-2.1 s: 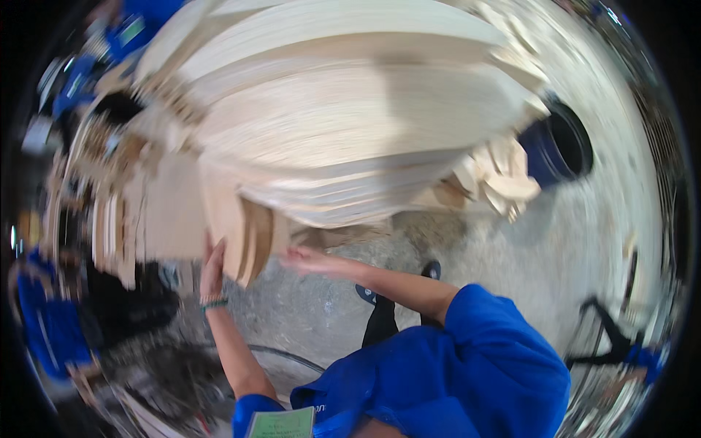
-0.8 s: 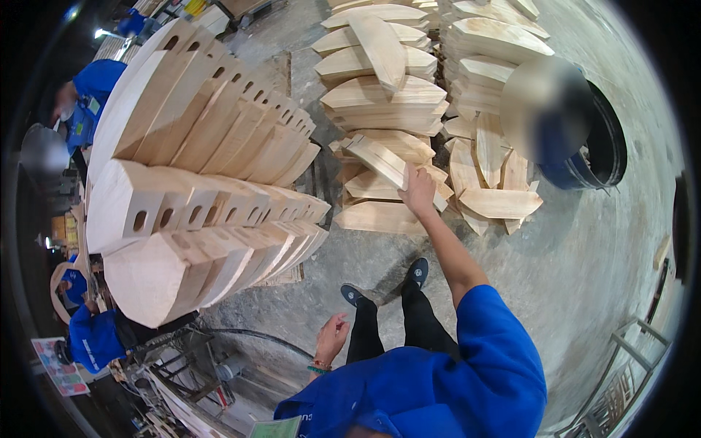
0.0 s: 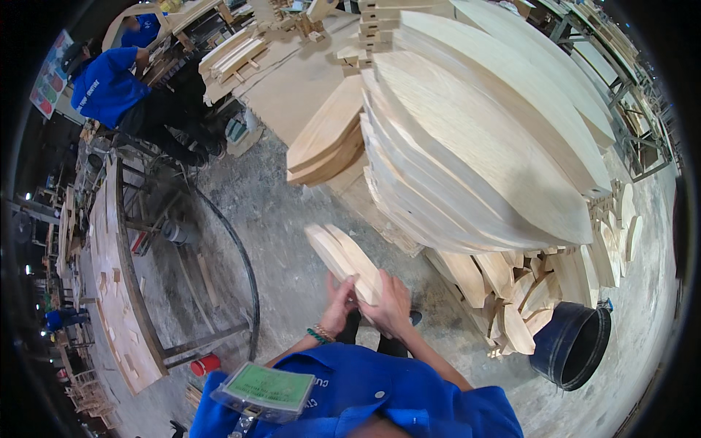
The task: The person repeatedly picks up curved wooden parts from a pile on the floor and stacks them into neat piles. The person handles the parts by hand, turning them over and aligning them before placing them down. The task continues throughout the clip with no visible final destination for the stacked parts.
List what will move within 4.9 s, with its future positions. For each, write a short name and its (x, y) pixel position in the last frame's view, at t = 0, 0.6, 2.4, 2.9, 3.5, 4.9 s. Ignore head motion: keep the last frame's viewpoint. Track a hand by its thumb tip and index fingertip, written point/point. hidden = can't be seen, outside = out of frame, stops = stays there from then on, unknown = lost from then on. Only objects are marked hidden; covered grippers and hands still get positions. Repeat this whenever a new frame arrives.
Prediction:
pair of curved wooden parts: (345, 263) (330, 87) (309, 121) (295, 123) hidden hidden
curved wooden part: (517, 328) (517, 328) (517, 328) (517, 328) (517, 328) (543, 310)
left hand: (353, 280)/(339, 270) (334, 123)/(309, 85) (278, 101)/(288, 104) (343, 270)/(340, 273) (421, 335)/(416, 334) (473, 335)/(469, 335)
right hand: (360, 300)/(381, 271) (302, 133)/(336, 122) (338, 202)/(337, 199) (417, 398)/(418, 401) (486, 358)/(507, 347) (536, 324)/(537, 312)

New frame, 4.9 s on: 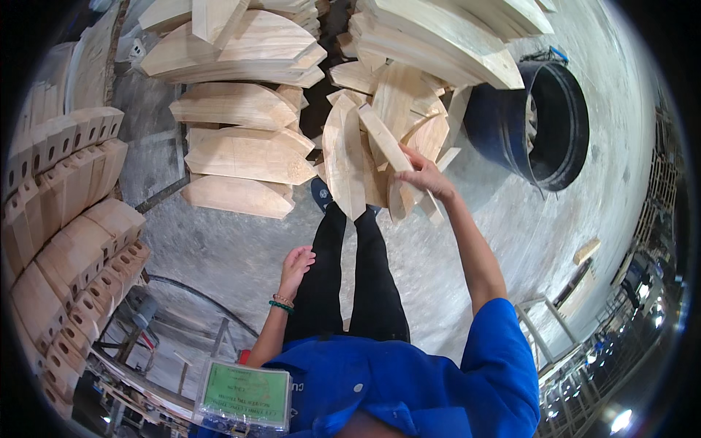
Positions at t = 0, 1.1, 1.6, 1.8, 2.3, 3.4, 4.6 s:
curved wooden part: (389, 148) (218, 164) (224, 168) stops
curved wooden part: (444, 33) (444, 33) (428, 38) (412, 50) (402, 125) (364, 128) (326, 156)
curved wooden part: hidden hidden hidden hidden (429, 102) (380, 114) (384, 129)
curved wooden part: hidden hidden hidden hidden (441, 95) (396, 106) (397, 120)
left hand: (307, 251)/(311, 247) (219, 185)/(199, 181) (426, 115)/(394, 94) (434, 95)/(410, 81) (411, 177)/(392, 145) (394, 156)/(378, 143) (366, 179)/(340, 167)
right hand: (395, 174)/(396, 144) (493, 88)/(496, 86) (471, 95)/(468, 90) (455, 120)/(456, 114) (423, 158)/(441, 106) (396, 162)/(415, 116) (409, 174)/(419, 141)

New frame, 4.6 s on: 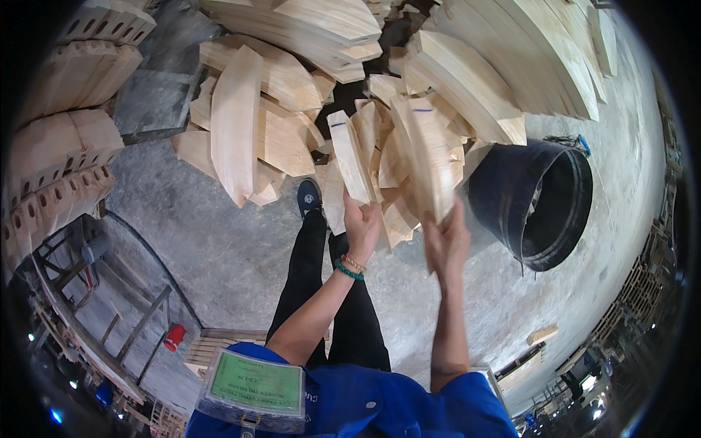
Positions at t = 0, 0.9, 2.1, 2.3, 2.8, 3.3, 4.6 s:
curved wooden part: (350, 157) (226, 102) (200, 117) (200, 117) hidden hidden hidden
curved wooden part: (416, 157) (346, 178) (282, 119) stops
curved wooden part: (437, 153) (406, 156) (406, 195) (344, 204) (233, 110) (218, 121) (218, 121)
curved wooden part: (471, 82) (471, 82) (471, 82) (471, 82) (471, 82) (478, 97) (378, 164)
curved wooden part: hidden hidden hidden hidden hidden (454, 104) (408, 147)
curved wooden part: hidden hidden hidden hidden hidden (467, 95) (396, 146)
left hand: (376, 199)/(354, 176) (252, 147)/(205, 125) (363, 225)/(366, 177) (309, 222)/(294, 188) (188, 149)/(180, 140) (400, 159)/(388, 127) (417, 208)/(399, 182)
right hand: (423, 212)/(447, 183) (360, 190)/(382, 152) (408, 225)/(406, 200) (404, 221)/(407, 188) (490, 159)/(501, 154) (511, 147)/(505, 144) (413, 222)/(438, 173)

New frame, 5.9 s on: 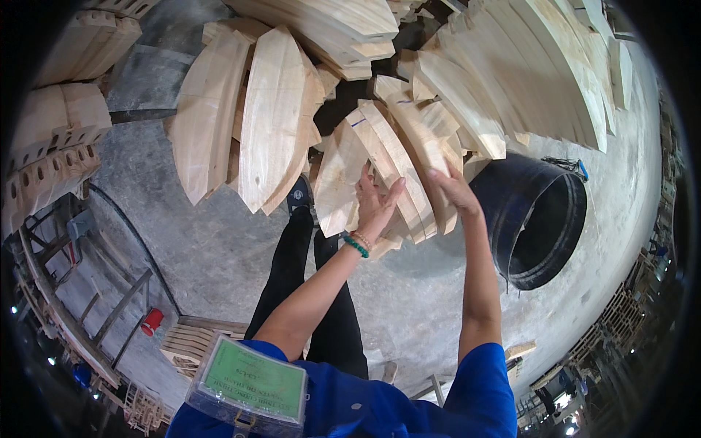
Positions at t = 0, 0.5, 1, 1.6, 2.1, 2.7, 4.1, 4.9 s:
curved wooden part: (383, 173) (363, 144) (275, 114) (272, 132) (272, 132) (272, 132) hidden hidden
curved wooden part: (424, 162) (413, 162) (402, 161) (434, 185) (364, 228) (200, 116) stops
curved wooden part: (401, 168) (387, 169) (374, 170) (380, 171) (380, 171) (375, 153) (256, 118) (270, 119)
curved wooden part: (462, 101) (462, 101) (462, 101) (462, 101) (462, 101) (462, 101) (462, 101) (452, 130)
left hand: (401, 182)/(364, 162) (388, 235)/(320, 174) (282, 168)/(244, 133) (354, 229)/(355, 201) (312, 260)/(313, 223) (178, 146)/(170, 138) (262, 138)/(243, 104) (333, 155)/(321, 97)
right hand: (428, 170)/(426, 156) (400, 187)/(374, 179) (407, 177)/(413, 167) (462, 181)/(445, 179) (340, 267)/(329, 241) (388, 196)/(409, 167) (315, 147)/(329, 127) (477, 181)/(472, 175)

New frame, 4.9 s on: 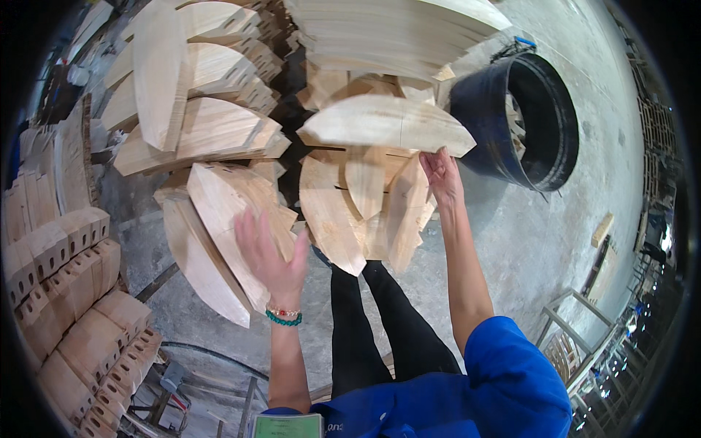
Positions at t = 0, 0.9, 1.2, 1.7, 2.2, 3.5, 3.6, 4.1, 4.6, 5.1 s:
curved wooden part: (386, 124) (377, 167) (353, 159) (371, 166) (346, 168) (348, 178) (336, 186) (346, 179) (335, 214) (195, 278)
curved wooden part: (407, 214) (407, 214) (407, 214) (411, 208) (429, 223) (385, 194) (387, 195) (384, 199) (368, 209) (208, 255)
left hand: (301, 231)/(256, 207) (359, 207)/(342, 189) (350, 196)/(331, 182) (364, 194)/(347, 177) (350, 204)/(332, 195) (361, 214)/(341, 204) (358, 223)/(336, 213) (360, 220)/(338, 212) (365, 267)/(332, 238) (191, 311)/(189, 297)
right hand: (442, 145)/(436, 141) (449, 232)/(448, 221) (441, 233)/(438, 222) (404, 234)/(435, 209) (440, 245)/(427, 214) (380, 234)/(398, 199) (390, 242)/(403, 204) (381, 236)/(395, 206) (366, 306)/(385, 254) (337, 323)/(325, 292)

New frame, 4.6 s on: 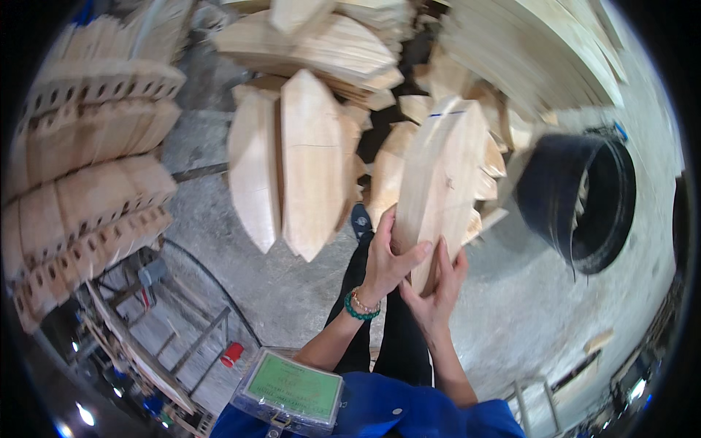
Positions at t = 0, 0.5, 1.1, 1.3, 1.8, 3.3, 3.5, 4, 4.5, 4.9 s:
curved wooden part: (418, 181) (244, 177) (245, 164) (239, 167) (246, 165) (243, 177) stops
curved wooden part: (451, 192) (267, 162) (267, 171) stops
curved wooden part: (459, 150) (459, 150) (462, 140) (462, 176) (473, 188) (439, 197) (445, 211) (400, 227) (354, 205) (296, 178)
left hand: (422, 243)/(402, 203) (219, 208)/(222, 195) (248, 186)/(214, 169) (246, 185)/(210, 170) (249, 180)/(213, 166) (424, 210)/(419, 199) (430, 231)/(427, 214) (381, 259)/(381, 225) (327, 199)/(329, 180) (229, 196)/(219, 187)
right hand: (399, 283)/(443, 242) (366, 285)/(372, 249) (436, 168)/(479, 161) (460, 194)/(466, 180) (461, 199)/(472, 187) (484, 255)/(482, 242) (459, 245)/(465, 224) (418, 245)/(395, 233) (372, 238)/(391, 195) (317, 217)/(338, 171)

